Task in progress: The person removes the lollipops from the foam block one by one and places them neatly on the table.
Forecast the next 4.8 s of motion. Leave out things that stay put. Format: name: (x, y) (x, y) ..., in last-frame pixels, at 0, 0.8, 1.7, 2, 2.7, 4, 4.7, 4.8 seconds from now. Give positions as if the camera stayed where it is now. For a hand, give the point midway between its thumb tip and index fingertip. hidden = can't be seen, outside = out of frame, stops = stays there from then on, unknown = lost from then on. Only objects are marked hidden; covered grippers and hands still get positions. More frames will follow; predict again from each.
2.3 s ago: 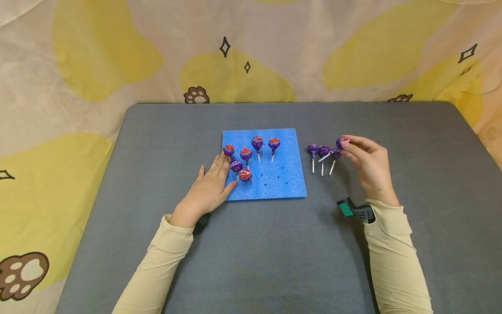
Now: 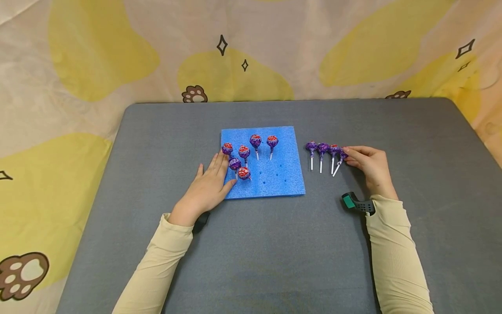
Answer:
right hand: (342, 148) (344, 147) (350, 138) (328, 134) (282, 138) (271, 144) stops

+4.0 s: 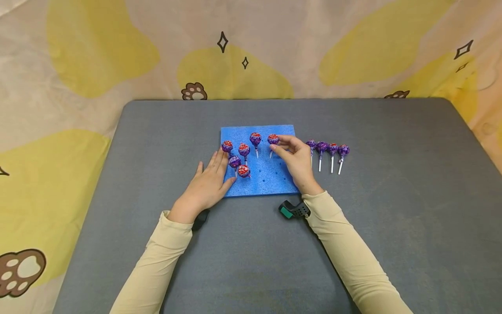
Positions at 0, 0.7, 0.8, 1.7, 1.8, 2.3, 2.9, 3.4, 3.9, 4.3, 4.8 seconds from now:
purple wrapped lollipop: (273, 142) (275, 141) (275, 141) (297, 134) (300, 132) (309, 129) (311, 142) (306, 165) (346, 167) (364, 163) (354, 160)
right hand: (271, 142) (273, 142) (274, 141) (298, 133) (301, 131) (309, 128) (307, 126) (302, 130) (344, 132) (357, 131) (352, 133)

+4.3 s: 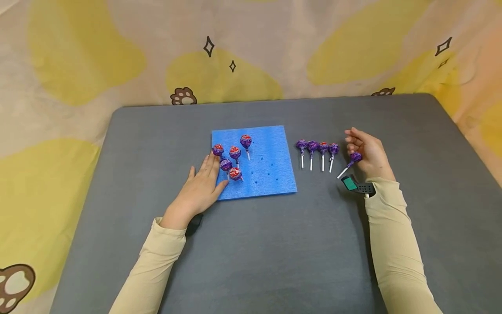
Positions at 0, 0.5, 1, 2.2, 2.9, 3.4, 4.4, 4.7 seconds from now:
purple wrapped lollipop: (353, 160) (343, 158) stops
right hand: (346, 129) (341, 131) (341, 150) (347, 137) (270, 137) (246, 149) stops

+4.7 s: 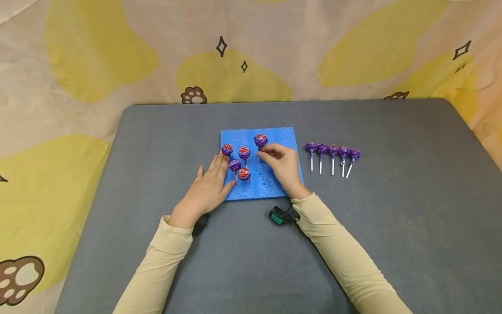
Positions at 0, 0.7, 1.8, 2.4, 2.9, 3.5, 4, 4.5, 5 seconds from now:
purple wrapped lollipop: (260, 144) (273, 146) (315, 167) (312, 173) stops
right hand: (256, 152) (267, 157) (312, 176) (311, 181) (310, 183) (313, 180) (305, 177) (267, 177) (244, 180)

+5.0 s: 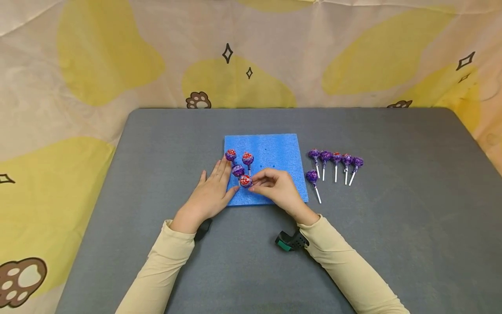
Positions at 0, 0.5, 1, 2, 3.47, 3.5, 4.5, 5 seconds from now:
purple wrapped lollipop: (246, 181) (246, 181) (252, 175) (266, 167) (326, 175) (328, 176) (325, 180) (323, 181)
right hand: (247, 185) (247, 185) (250, 181) (262, 175) (324, 182) stops

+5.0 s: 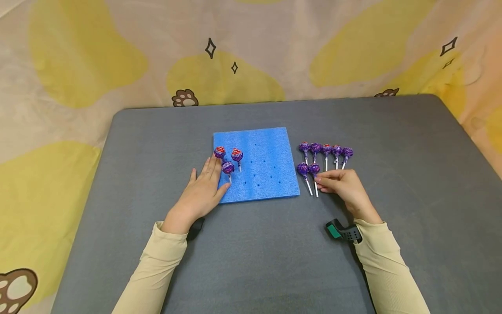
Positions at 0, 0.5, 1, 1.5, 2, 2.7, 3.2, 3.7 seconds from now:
right hand: (314, 178) (314, 180) (315, 176) (285, 172) (250, 168) (239, 163) stops

